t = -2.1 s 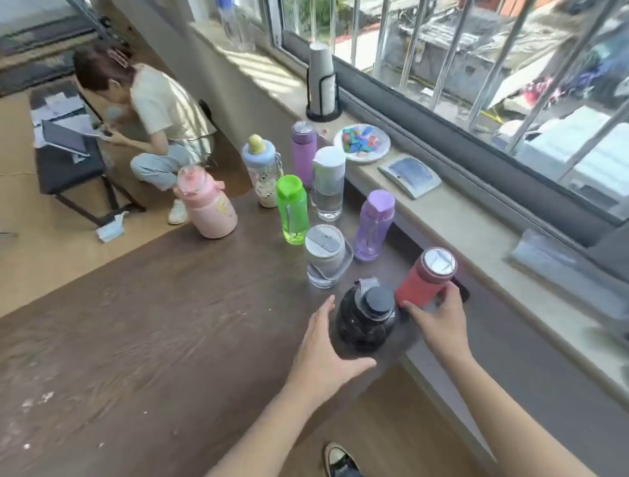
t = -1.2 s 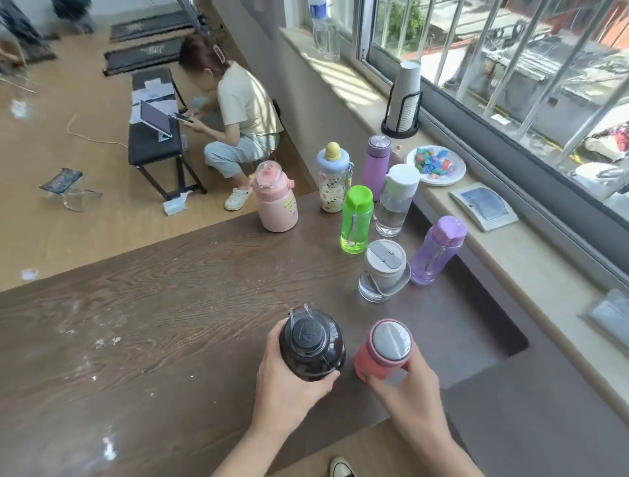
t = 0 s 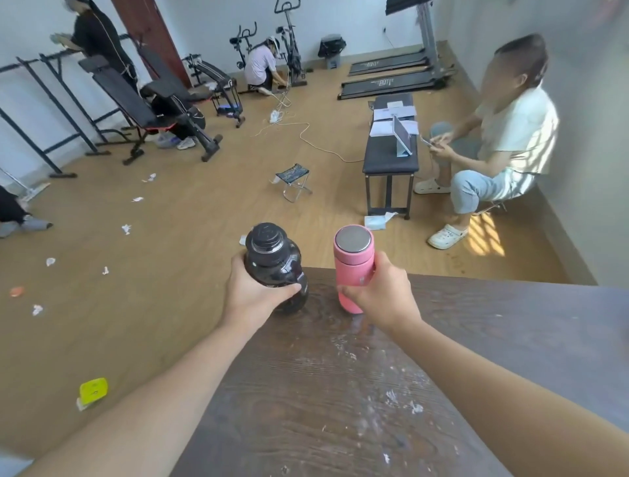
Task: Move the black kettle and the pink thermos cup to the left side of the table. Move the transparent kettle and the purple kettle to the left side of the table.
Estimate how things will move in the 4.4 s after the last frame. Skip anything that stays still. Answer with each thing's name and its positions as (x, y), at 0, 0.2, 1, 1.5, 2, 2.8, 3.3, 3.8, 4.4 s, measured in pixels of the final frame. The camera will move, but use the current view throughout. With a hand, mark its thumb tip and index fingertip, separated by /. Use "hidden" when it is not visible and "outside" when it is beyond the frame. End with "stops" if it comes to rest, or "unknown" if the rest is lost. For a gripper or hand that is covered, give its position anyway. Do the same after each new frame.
clear kettle with grey handle: outside outside outside outside outside (482, 420) (247, 348) (247, 342) (250, 348)
translucent purple kettle: hidden hidden hidden hidden hidden outside (343, 358) (330, 347) (330, 348)
left hand: (299, 289)/(260, 256) (297, 291)/(259, 261) (469, 421)/(425, 370) outside outside outside/(474, 419) (280, 387)/(241, 355) (276, 378)/(241, 343) (471, 474)/(453, 439)
right hand: (340, 287)/(364, 273) (330, 289)/(356, 275) (498, 402)/(523, 357) outside unknown

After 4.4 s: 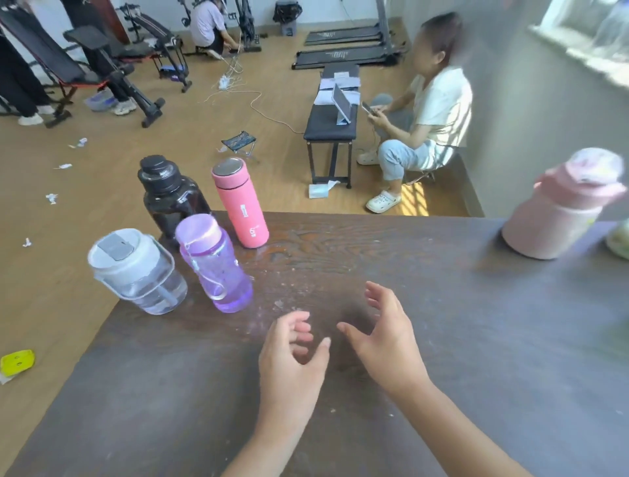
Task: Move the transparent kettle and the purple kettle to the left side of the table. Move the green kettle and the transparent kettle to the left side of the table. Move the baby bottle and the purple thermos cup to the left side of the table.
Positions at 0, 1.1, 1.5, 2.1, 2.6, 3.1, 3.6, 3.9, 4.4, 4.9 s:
green kettle: hidden outside (499, 305) (94, 362) (98, 336) (105, 341) stops
clear kettle with white lid: hidden outside outside (196, 353) (185, 350) (183, 361) stops
baby bottle with blue and yellow lid: (620, 238) (620, 238) (620, 238) (620, 238) (620, 238) (620, 238) (620, 238) (620, 238) outside (509, 311)
left hand: (324, 343)/(309, 316) outside (538, 353)/(507, 324) (135, 389)/(99, 388) (126, 365)/(95, 358) (173, 449)/(141, 444) (560, 320)/(537, 285) outside outside (576, 381)/(505, 329)
right hand: (340, 325)/(366, 284) outside (626, 369)/outside (171, 419)/(209, 367) (154, 407)/(201, 358) (219, 425)/(240, 351) (573, 319)/(580, 293) outside outside (586, 393)/(623, 380)

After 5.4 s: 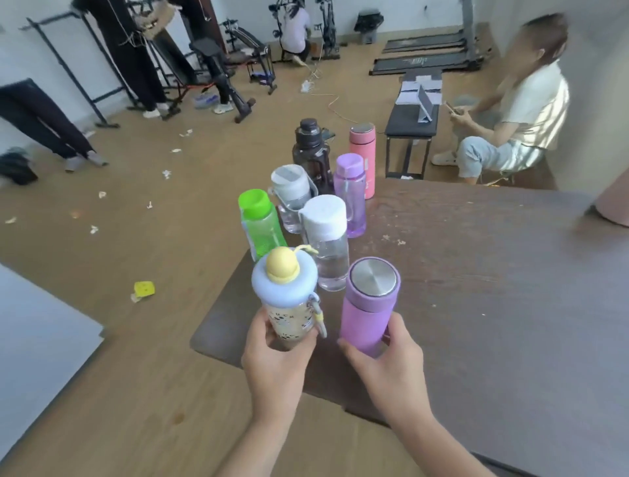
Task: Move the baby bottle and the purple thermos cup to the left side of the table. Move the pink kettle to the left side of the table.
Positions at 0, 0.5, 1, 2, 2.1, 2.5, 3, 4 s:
baby bottle with blue and yellow lid: (288, 298) (222, 293) (225, 291) hidden hidden hidden hidden hidden
purple thermos cup: (369, 306) (298, 309) (294, 315) hidden hidden hidden hidden hidden
wide light pink kettle: (615, 200) (615, 200) (615, 200) (615, 200) (615, 200) outside (517, 180) (415, 182)
left hand: (317, 331)/(288, 305) (251, 326)/(228, 306) (257, 333)/(225, 315) outside/(601, 203) outside/(610, 189) outside/(616, 174) (544, 198)/(509, 165) (430, 202)/(402, 176)
right hand: (341, 349)/(362, 323) (283, 348)/(305, 324) (289, 363)/(312, 314) outside outside outside (529, 204)/(543, 176) (430, 200)/(440, 174)

